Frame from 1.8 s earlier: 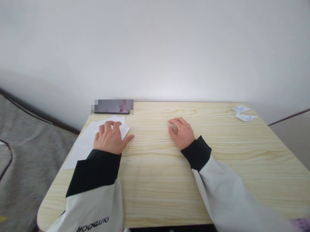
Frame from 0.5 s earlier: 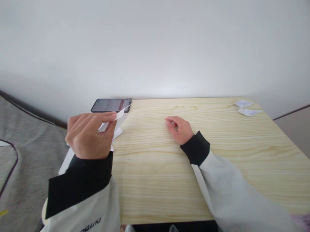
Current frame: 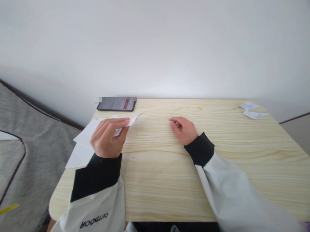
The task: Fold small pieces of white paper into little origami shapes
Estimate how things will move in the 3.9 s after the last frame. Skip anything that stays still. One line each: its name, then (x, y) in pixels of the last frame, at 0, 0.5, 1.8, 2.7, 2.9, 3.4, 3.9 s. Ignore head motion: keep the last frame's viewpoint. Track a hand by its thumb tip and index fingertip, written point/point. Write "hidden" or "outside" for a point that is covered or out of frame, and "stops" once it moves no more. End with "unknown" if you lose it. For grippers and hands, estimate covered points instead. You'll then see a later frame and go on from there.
small white paper sheet for origami: (130, 122) (127, 120) (106, 127) (152, 123) (153, 126) (153, 127) (160, 121)
left hand: (129, 124)/(130, 123) (122, 118)/(116, 119) (94, 119)/(96, 119) (142, 130)/(149, 124) (145, 134)/(152, 131) (149, 145)/(150, 129) (149, 168)/(144, 142)

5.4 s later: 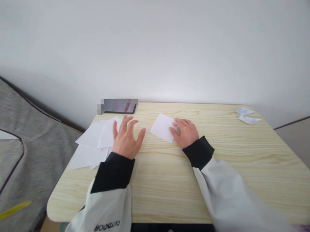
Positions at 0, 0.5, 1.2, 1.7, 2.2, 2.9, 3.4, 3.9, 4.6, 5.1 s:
small white paper sheet for origami: (165, 128) (171, 128) (172, 130) (174, 127) (172, 132) (171, 130) (173, 126) (169, 133) (172, 133) (172, 134)
left hand: (144, 130)/(140, 122) (165, 127)/(163, 120) (166, 125)/(163, 127) (166, 125)/(164, 125) (158, 115)/(166, 124) (168, 125)/(166, 125) (170, 133)/(165, 119) (166, 127)/(163, 116) (165, 130)/(167, 132) (168, 129)/(167, 127)
right hand: (171, 128)/(172, 125) (176, 128)/(181, 119) (180, 125)/(182, 120) (181, 127)/(177, 129) (182, 128)/(174, 125) (181, 131)/(175, 120) (181, 125)/(180, 125) (178, 129)/(179, 132) (185, 130)/(176, 133) (183, 130)/(174, 129)

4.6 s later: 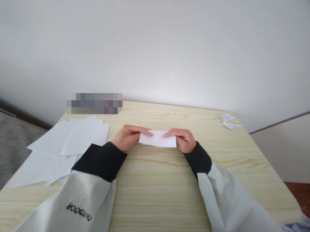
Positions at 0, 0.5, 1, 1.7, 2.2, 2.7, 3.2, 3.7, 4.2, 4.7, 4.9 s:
small white paper sheet for origami: (158, 139) (158, 139) (158, 139) (157, 140) (157, 141) (157, 141) (157, 141) (156, 142) (157, 144) (154, 144) (152, 143)
left hand: (150, 135)/(152, 137) (153, 134)/(153, 131) (154, 136)/(152, 132) (154, 135)/(153, 134) (155, 135)/(153, 135) (154, 135)/(153, 135) (154, 137)/(153, 134) (156, 136)/(155, 138) (157, 138)/(157, 140) (154, 138)/(154, 138) (151, 136)/(151, 137)
right hand: (172, 135)/(162, 139) (170, 135)/(161, 134) (171, 131)/(163, 128) (164, 133)/(163, 133) (162, 135)/(162, 135) (162, 137)/(163, 135) (161, 137)/(162, 135) (161, 138)/(161, 136) (159, 138)/(159, 138) (163, 139)/(164, 141) (168, 138)/(169, 140)

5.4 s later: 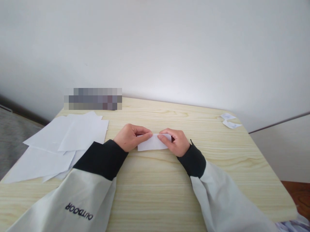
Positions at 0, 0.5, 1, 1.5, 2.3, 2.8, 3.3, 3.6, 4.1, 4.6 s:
small white paper sheet for origami: (155, 142) (155, 140) (162, 135) (154, 137) (155, 140) (153, 139) stops
left hand: (152, 135)/(153, 137) (144, 136)/(146, 137) (142, 136)/(148, 136) (152, 134)/(150, 137) (152, 135)/(156, 130) (150, 135)/(155, 134) stops
right hand: (159, 137)/(158, 138) (164, 134)/(165, 137) (169, 128)/(170, 132) (164, 132)/(164, 135) (162, 131)/(163, 133) (163, 139)/(156, 137) (163, 140)/(157, 138) stops

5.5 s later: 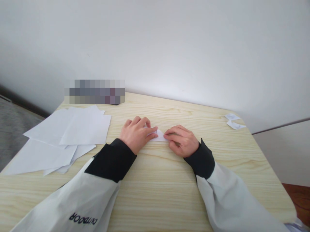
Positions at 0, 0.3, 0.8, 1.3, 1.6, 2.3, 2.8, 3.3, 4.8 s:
small white paper sheet for origami: (157, 135) (157, 135) (153, 136) (153, 137) (154, 139) (153, 138) (153, 142) (154, 141) (156, 122)
left hand: (156, 134)/(156, 130) (157, 133)/(158, 126) (159, 129)/(155, 129) (157, 128)/(156, 130) (157, 131)/(157, 134) (156, 127)/(153, 131) (155, 132)/(155, 135) (153, 131)/(159, 128) (152, 127)/(153, 126)
right hand: (170, 140)/(163, 140) (170, 140)/(164, 141) (159, 131)/(158, 130) (160, 130)/(159, 134) (160, 132)/(160, 137) (169, 131)/(167, 135) (165, 133)/(164, 137) (166, 132)/(168, 137) (165, 136)/(160, 130)

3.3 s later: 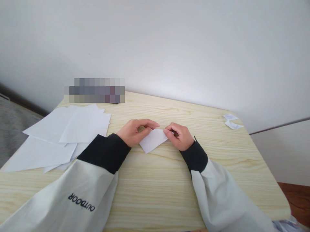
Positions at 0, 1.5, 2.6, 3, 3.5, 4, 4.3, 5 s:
small white paper sheet for origami: (153, 139) (155, 121) (155, 121) (155, 121) (157, 121) (156, 123) stops
left hand: (152, 129)/(158, 127) (151, 126)/(152, 125) (155, 134)/(157, 126) (154, 134)/(156, 124) (155, 134)/(157, 126) (155, 136)/(164, 130) stops
right hand: (165, 131)/(166, 136) (164, 135)/(159, 129) (166, 126)/(165, 126) (164, 130)/(163, 129) (166, 123)/(167, 125) (166, 124)/(168, 127) (166, 123)/(168, 126) (168, 127)/(169, 128)

